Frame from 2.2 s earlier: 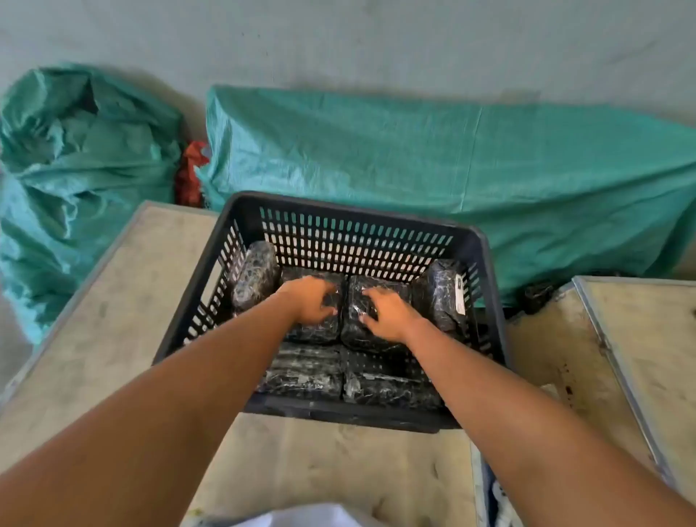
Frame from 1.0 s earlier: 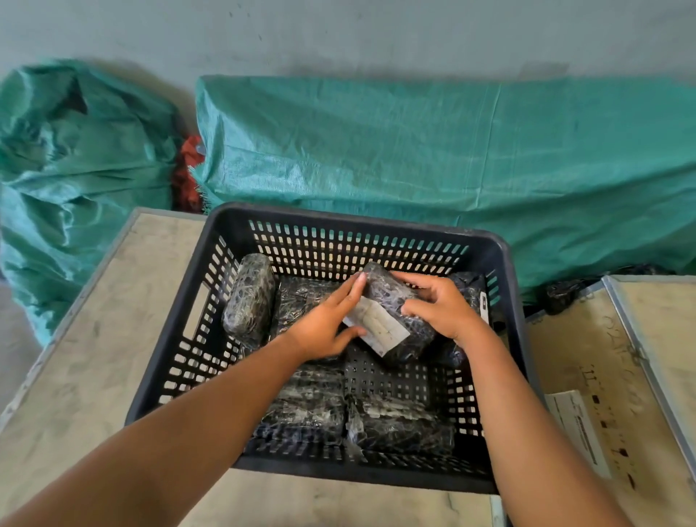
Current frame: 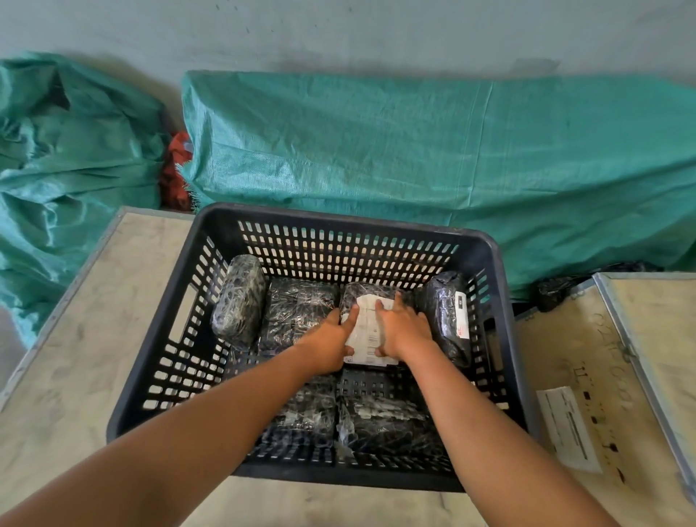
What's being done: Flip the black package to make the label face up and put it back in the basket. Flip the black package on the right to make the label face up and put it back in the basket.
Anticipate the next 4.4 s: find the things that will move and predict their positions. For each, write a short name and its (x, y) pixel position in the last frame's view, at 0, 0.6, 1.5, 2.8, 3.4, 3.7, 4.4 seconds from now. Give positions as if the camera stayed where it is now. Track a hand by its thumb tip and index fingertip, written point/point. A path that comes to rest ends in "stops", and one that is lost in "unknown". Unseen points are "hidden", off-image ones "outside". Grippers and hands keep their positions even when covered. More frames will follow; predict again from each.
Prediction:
matte black package with red-printed white label: (448, 317) (448, 317) (428, 316) (378, 319) (378, 324) (378, 331) outside
left hand: (348, 353)/(354, 304) (344, 347)/(351, 305) (392, 368)/(379, 299) (352, 308)/(355, 264) (356, 368)/(351, 289) (356, 363)/(348, 288) (364, 404)/(367, 378)
right hand: (377, 349)/(378, 295) (397, 292)/(408, 268) (421, 309)/(439, 278) (379, 309)/(395, 275) (376, 371)/(392, 292) (376, 368)/(392, 293) (408, 445)/(400, 418)

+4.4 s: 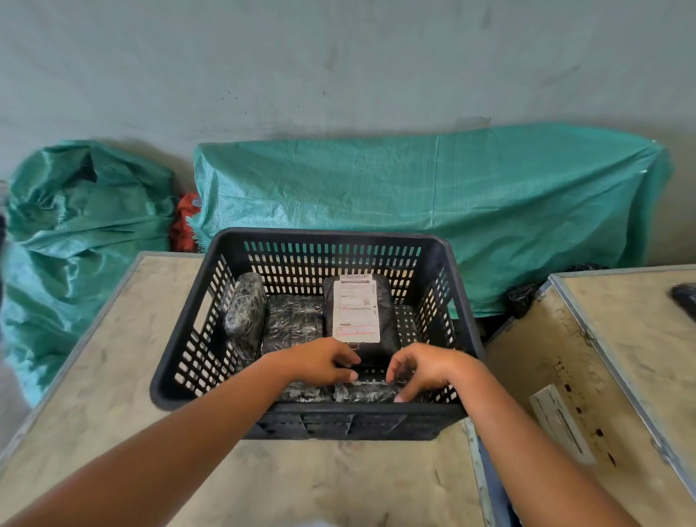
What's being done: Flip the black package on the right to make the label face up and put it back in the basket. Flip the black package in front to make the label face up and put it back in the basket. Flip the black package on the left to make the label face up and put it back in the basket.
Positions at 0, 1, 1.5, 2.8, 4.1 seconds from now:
black package in loose clear wrap with white label: (370, 390) (376, 312) (361, 281) (361, 300) (359, 301)
left hand: (355, 376)/(357, 360) (346, 317)/(330, 262) (336, 286)/(339, 255) (337, 302)/(332, 284) (194, 324)/(203, 306)
right hand: (394, 405)/(385, 384) (394, 297)/(392, 276) (373, 307)/(382, 261) (364, 333)/(384, 287) (299, 359)/(287, 311)

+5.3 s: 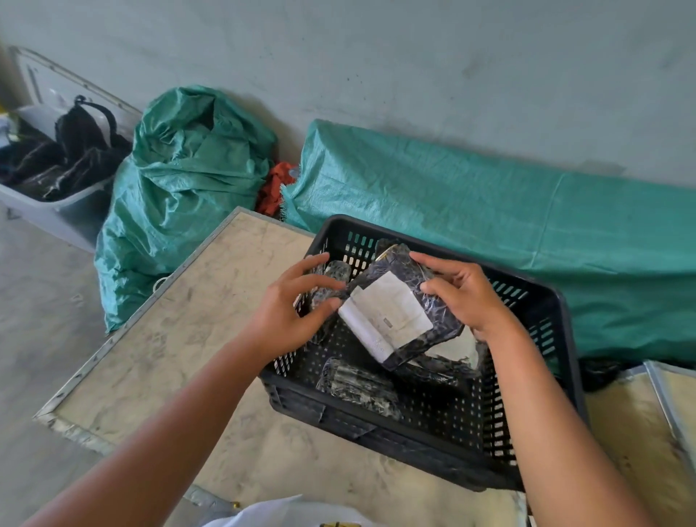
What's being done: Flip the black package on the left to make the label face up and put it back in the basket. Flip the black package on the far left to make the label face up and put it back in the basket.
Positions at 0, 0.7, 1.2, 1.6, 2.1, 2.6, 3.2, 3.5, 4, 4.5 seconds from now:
black plastic-wrapped package with creased white label: (396, 308) (382, 299) (374, 306) (374, 312) (372, 320) (370, 324) (369, 322) (364, 339) stops
black bubble-wrapped package with white label: (328, 289) (328, 289) (328, 289) (328, 289) (328, 289) (328, 289) (328, 289) (328, 290) (324, 291) (341, 303)
left hand: (337, 300)/(342, 286) (356, 285)/(369, 270) (355, 327)/(362, 279) (351, 333)/(357, 284) (342, 339)/(355, 294) (347, 335)/(356, 304) (358, 333)/(371, 286) (317, 289)/(327, 254) (293, 314)/(308, 259) (288, 312)/(309, 259)
right hand: (419, 283)/(409, 254) (386, 307)/(407, 267) (381, 323)/(392, 275) (377, 330)/(390, 287) (377, 354)/(387, 303) (382, 353)/(392, 317) (366, 350)/(376, 322) (340, 314)/(350, 286) (306, 314)/(330, 289) (350, 298)/(357, 270)

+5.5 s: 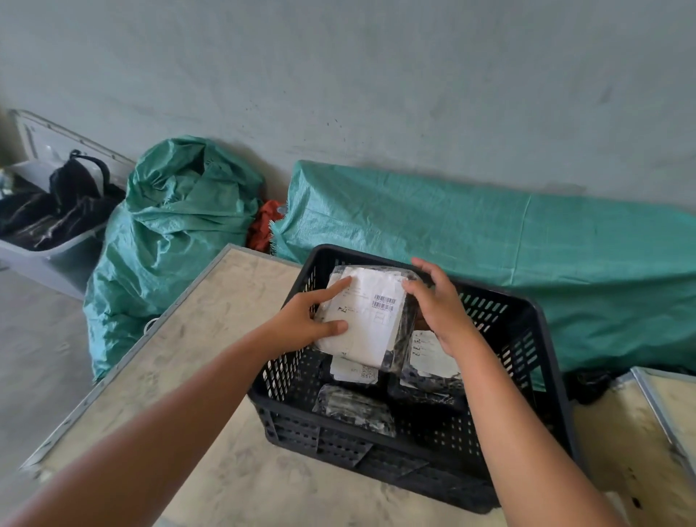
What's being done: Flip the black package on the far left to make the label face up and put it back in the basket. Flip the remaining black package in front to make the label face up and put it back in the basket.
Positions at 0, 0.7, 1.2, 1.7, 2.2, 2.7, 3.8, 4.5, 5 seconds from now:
black bubble-wrapped package with white label: (367, 316) (359, 325) (360, 335) (360, 336) (361, 337) (361, 337) hidden hidden hidden
black plastic-wrapped package with white label: (355, 411) (355, 411) (355, 411) (355, 411) (353, 411) (362, 399) (378, 327) (365, 328) (368, 326)
left hand: (348, 325)/(351, 279) (346, 333)/(343, 298) (338, 368)/(338, 310) (339, 364)/(339, 307) (332, 411)/(355, 384) (327, 414)/(354, 382) (354, 329)/(357, 276) (351, 362)/(347, 307) (350, 356)/(352, 298)
right hand: (400, 282)/(404, 261) (357, 343)/(391, 301) (353, 370)/(384, 319) (364, 351)/(387, 313) (378, 435)/(361, 403) (384, 412)/(365, 387) (398, 312)/(405, 288) (379, 336)/(383, 316) (381, 334)/(399, 311)

